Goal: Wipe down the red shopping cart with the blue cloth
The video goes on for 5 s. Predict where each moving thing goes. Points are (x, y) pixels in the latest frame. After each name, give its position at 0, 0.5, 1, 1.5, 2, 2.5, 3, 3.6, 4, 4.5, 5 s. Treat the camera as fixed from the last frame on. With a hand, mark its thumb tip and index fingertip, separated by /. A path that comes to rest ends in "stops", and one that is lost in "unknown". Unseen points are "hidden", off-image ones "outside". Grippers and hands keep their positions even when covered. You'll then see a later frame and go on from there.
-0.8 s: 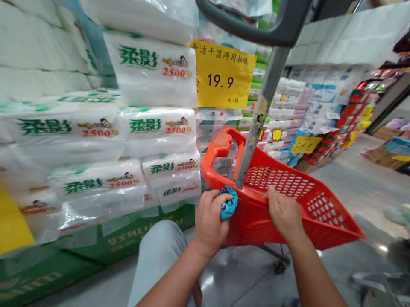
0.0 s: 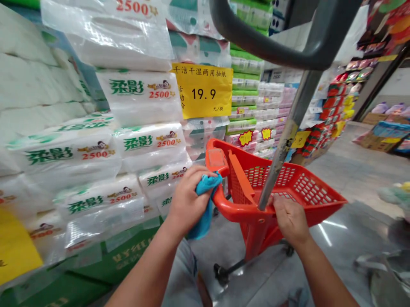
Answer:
red shopping cart: (269, 194) (272, 189) (273, 192) (275, 190) (274, 184) (274, 184) (279, 186) (281, 189) (299, 190) (306, 191) (297, 189)
blue cloth: (205, 200) (222, 165) (215, 165) (232, 167) (234, 164) (251, 174) (258, 190) (250, 202) (248, 204) (278, 215) (287, 215)
left hand: (214, 186)/(220, 182) (222, 169)/(230, 166) (221, 161)/(226, 161) (233, 168)/(238, 167) (231, 165)/(234, 166) (242, 172)/(244, 172) (244, 189)/(247, 185) (251, 198)/(257, 193) (254, 195)/(262, 194) (281, 204)/(290, 201) (279, 211)/(287, 203)
right hand: (273, 199)/(269, 213) (309, 209)/(282, 220) (315, 210)/(288, 221) (314, 216)/(312, 195) (279, 212)/(288, 208) (301, 215)/(303, 201) (293, 216)/(296, 185) (285, 223)/(300, 188) (322, 203)/(309, 194) (376, 201)/(349, 201) (321, 218)/(336, 240)

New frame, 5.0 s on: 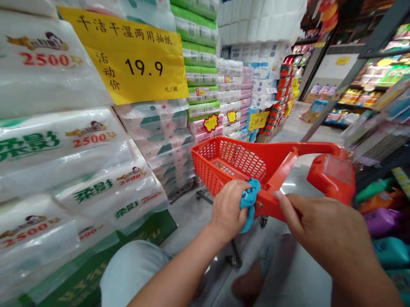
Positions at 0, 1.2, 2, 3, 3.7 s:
red shopping cart: (256, 173) (259, 172) (256, 172) (268, 168) (259, 165)
blue cloth: (250, 200) (224, 174) (227, 183) (231, 199) (320, 168)
left hand: (243, 198)/(249, 188) (220, 177)/(224, 168) (221, 184)/(224, 175) (230, 202)/(228, 195) (239, 200)/(231, 202)
right hand: (277, 198)/(291, 214) (301, 171)/(309, 183) (276, 171)/(279, 180) (232, 206)/(235, 197) (324, 159)/(331, 154)

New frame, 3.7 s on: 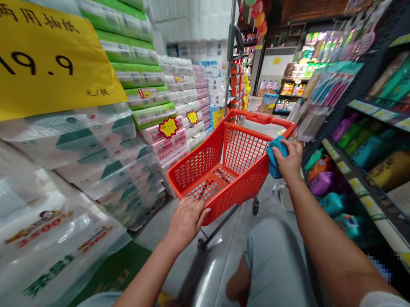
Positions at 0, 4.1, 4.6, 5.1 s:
red shopping cart: (224, 166) hidden hidden (188, 170)
blue cloth: (276, 156) (214, 198) (207, 205) (199, 222)
right hand: (276, 148)/(281, 142) (216, 193)/(219, 189) (211, 196)/(215, 191) (204, 209)/(208, 201)

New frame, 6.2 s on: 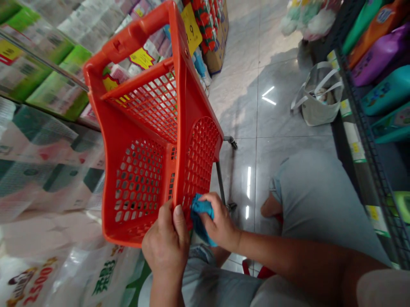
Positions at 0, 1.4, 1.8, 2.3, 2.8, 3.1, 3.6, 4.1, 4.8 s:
red shopping cart: (157, 141) (164, 137) (164, 129) (177, 130) (173, 131) (167, 142) (169, 140) (168, 141) (178, 120)
blue cloth: (202, 217) (230, 214) (231, 210) (259, 182) (275, 164) (241, 183) (254, 176) (266, 164) (271, 137)
left hand: (179, 209)/(174, 205) (201, 222)/(194, 209) (168, 220)/(168, 223) (207, 212)/(204, 202) (199, 213)/(199, 208) (195, 218)/(196, 215) (191, 217)/(190, 203) (235, 212)/(224, 195) (221, 188)/(217, 174)
right hand: (203, 202)/(202, 191) (229, 198)/(231, 188) (233, 194)/(236, 184) (265, 162)/(267, 155) (274, 155)/(277, 141) (232, 197)/(230, 176) (251, 184)/(248, 163) (261, 161)/(261, 142) (280, 129)/(282, 122)

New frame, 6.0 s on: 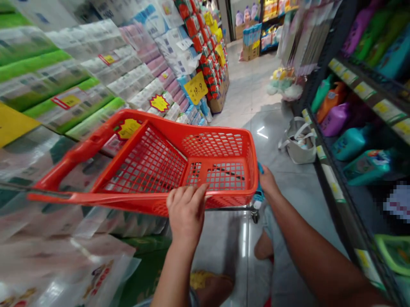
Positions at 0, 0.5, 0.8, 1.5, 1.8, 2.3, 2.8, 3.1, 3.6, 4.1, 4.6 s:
red shopping cart: (173, 166) (170, 173) (169, 180) (165, 190) (160, 191) (155, 201) (161, 198) (168, 190) (168, 191) (165, 195) (162, 200)
blue cloth: hidden (250, 197) (250, 198) (246, 191) (246, 177) (233, 178) (229, 187) (229, 190) (223, 197) (215, 201) (204, 215)
left hand: (207, 195)/(208, 185) (204, 195)/(204, 187) (212, 189)/(211, 182) (167, 208)/(166, 199) (171, 210)/(170, 201) (175, 213)/(177, 202) (174, 212)/(177, 199) (175, 211)/(177, 199) (174, 210)/(177, 192) unknown

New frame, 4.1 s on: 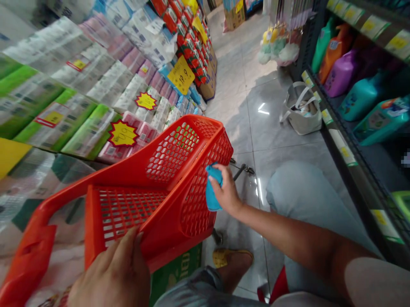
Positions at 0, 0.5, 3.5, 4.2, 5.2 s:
red shopping cart: (159, 192) (156, 197) hidden (99, 224) (77, 236)
blue cloth: (213, 188) (203, 203) (202, 240) (163, 245) outside
right hand: (213, 177)/(214, 168) (201, 191)/(197, 181) (201, 226)/(199, 214) (158, 231)/(155, 214) (129, 304)/(92, 284)

